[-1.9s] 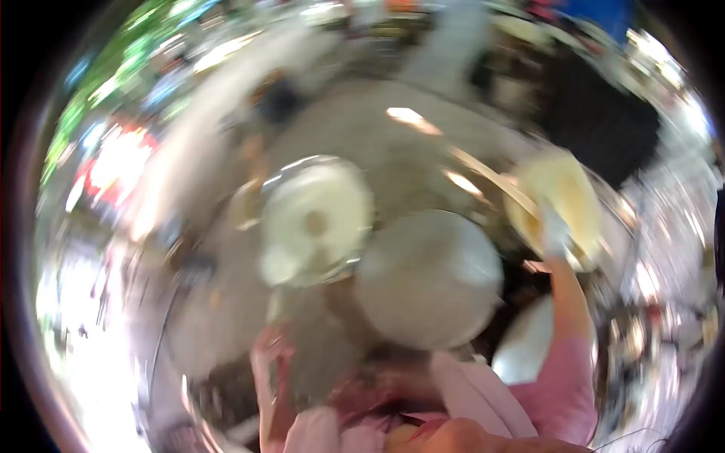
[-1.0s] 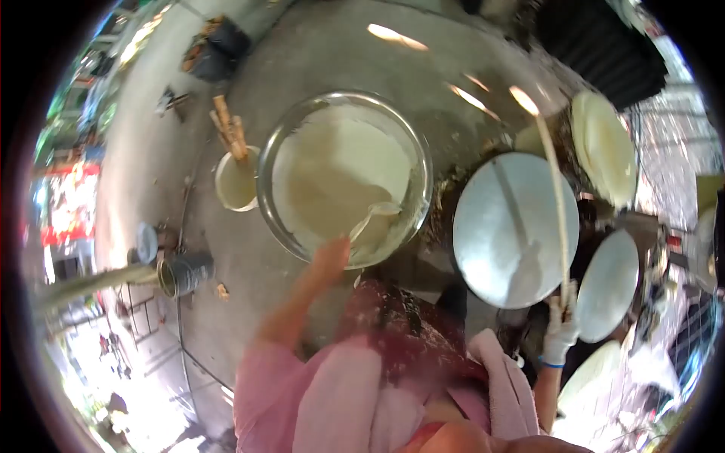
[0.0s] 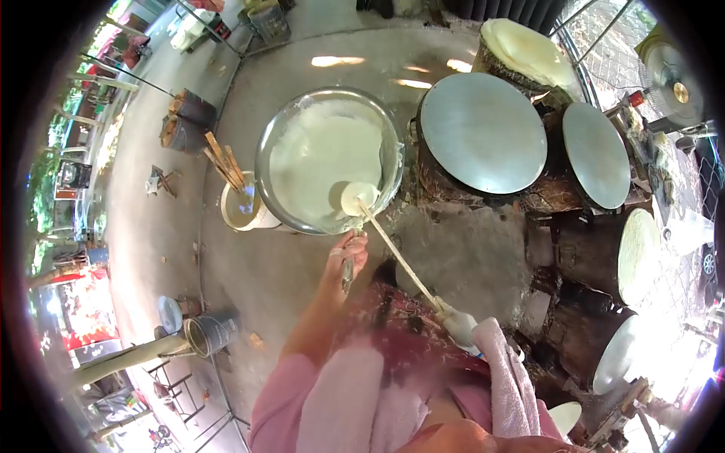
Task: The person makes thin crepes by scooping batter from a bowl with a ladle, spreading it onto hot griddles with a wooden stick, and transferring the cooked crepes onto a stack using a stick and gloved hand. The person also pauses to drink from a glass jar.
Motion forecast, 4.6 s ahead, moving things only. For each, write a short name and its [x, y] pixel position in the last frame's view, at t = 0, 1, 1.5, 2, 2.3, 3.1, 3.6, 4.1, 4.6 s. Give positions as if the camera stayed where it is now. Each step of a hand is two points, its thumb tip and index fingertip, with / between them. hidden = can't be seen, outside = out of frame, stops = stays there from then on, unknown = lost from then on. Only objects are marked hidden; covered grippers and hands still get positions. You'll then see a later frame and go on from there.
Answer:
metal ladle: [356, 224] [552, 244] [632, 379] [626, 383] [647, 358] [662, 314] [656, 318] [651, 319] [643, 311]
long wooden spreading stick: [401, 260] [568, 315] [558, 413] [610, 397] [619, 382] [629, 369] [619, 385] [628, 368] [627, 363]
left hand: [349, 232]/[358, 236] [533, 235]/[527, 254] [633, 369]/[626, 377] [625, 383]/[620, 383] [642, 360]/[644, 356] [654, 317]/[652, 316] [647, 325]/[646, 324] [642, 326]/[640, 326] [635, 319]/[633, 319]
right hand: [441, 320]/[441, 302] [517, 358]/[528, 356] [529, 417]/[529, 418] [592, 398]/[590, 406] [607, 380]/[602, 382] [613, 383]/[609, 382] [606, 394]/[604, 393] [611, 393]/[608, 389] [612, 395]/[610, 389]

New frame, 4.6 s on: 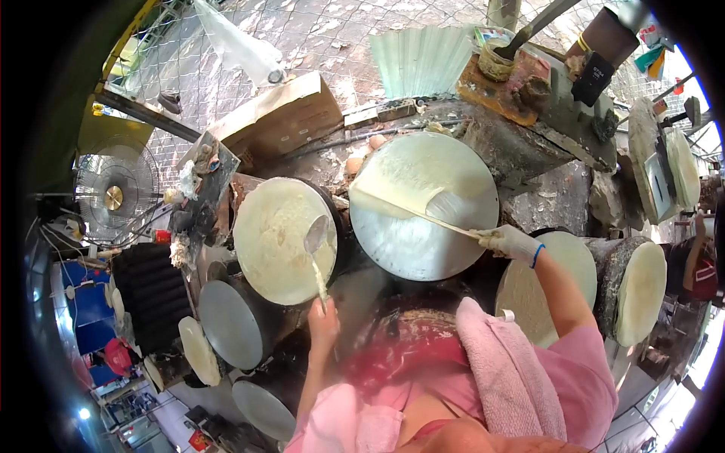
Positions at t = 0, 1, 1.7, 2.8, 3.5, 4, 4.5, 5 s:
metal ladle: [317, 266] [375, 278] [280, 276] [334, 301] [357, 287] [433, 214] [406, 252] [310, 286]
long wooden spreading stick: [421, 215] [459, 263] [410, 272] [460, 226] [476, 269] [479, 280] [425, 277] [456, 265]
left hand: [329, 298]/[330, 303] [362, 314]/[356, 310] [284, 315]/[287, 313] [341, 339]/[344, 338] [362, 324]/[364, 327] [433, 225]/[431, 232] [415, 256]/[419, 262] [291, 303]/[300, 313]
right hand: [482, 240]/[475, 231] [490, 293]/[483, 280] [396, 287]/[393, 292] [475, 284]/[490, 270] [480, 307]/[480, 295] [469, 317]/[472, 305] [434, 311]/[428, 308] [457, 309]/[458, 298]

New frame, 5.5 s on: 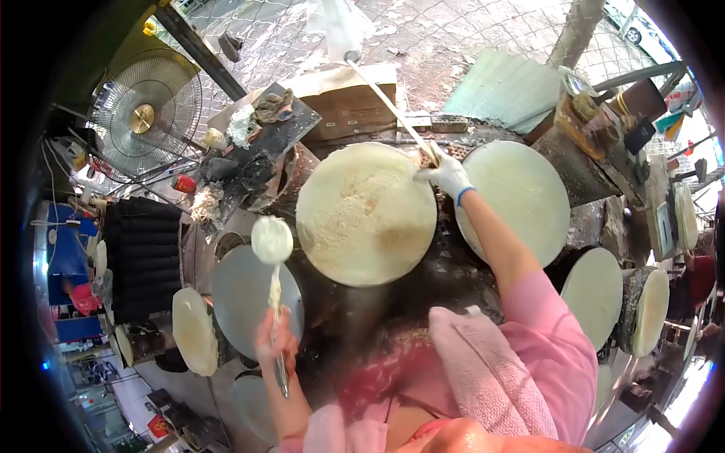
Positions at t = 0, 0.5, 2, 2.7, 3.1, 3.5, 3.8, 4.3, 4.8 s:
metal ladle: [275, 283] [247, 298] [492, 386] outside outside outside outside outside outside
long wooden spreading stick: [394, 111] [346, 126] [649, 300] [577, 324] [347, 438] [339, 449] outside outside [281, 435]
thin round crepe: [366, 214] [358, 214] [670, 335] hidden hidden hidden hidden hidden hidden
left hand: [264, 313]/[283, 308] [240, 328]/[255, 324] [482, 395]/[492, 407] outside outside outside outside outside outside
right hand: [420, 177]/[428, 160] [400, 183]/[406, 163] [653, 330]/[658, 320] [573, 360]/[582, 346] [394, 452]/[392, 445] outside outside outside [331, 446]/[322, 433]

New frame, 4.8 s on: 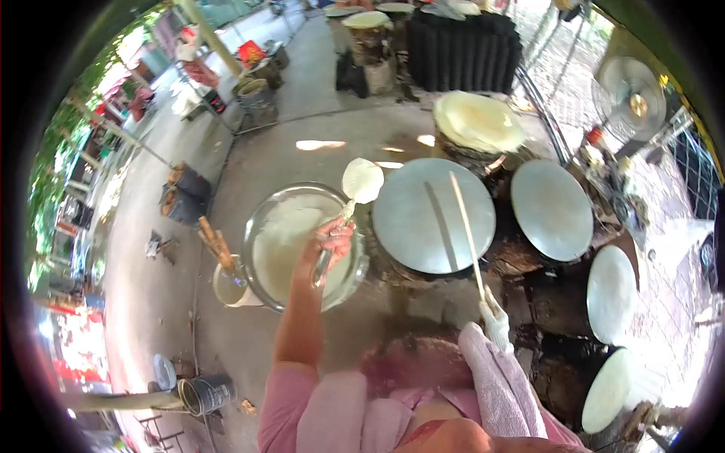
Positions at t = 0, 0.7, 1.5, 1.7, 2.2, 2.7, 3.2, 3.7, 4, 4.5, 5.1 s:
metal ladle: [348, 212] [419, 186] [346, 258] [354, 276] [376, 286] [383, 278] [379, 285] [386, 241] [421, 276] [324, 277] [322, 324]
long wooden spreading stick: [469, 236] [476, 196] [447, 206] [462, 186] [448, 193] [441, 205] [432, 178] [440, 201] [476, 232] [390, 246] [439, 262]
left hand: [339, 218]/[351, 225] [437, 208]/[426, 204] [370, 279]/[371, 284] [380, 291]/[384, 294] [405, 298]/[408, 301] [411, 292]/[414, 295] [404, 298]/[409, 305] [395, 266]/[388, 272] [424, 309]/[418, 310] [341, 307]/[343, 308] [341, 348]/[343, 349]
right hand: [481, 305]/[487, 290] [491, 243]/[492, 240] [475, 230]/[470, 232] [490, 214]/[484, 214] [483, 208]/[477, 208] [489, 201]/[480, 201] [480, 189]/[470, 187] [481, 198]/[470, 197] [512, 232]/[502, 233] [397, 269]/[397, 275] [446, 284]/[452, 288]

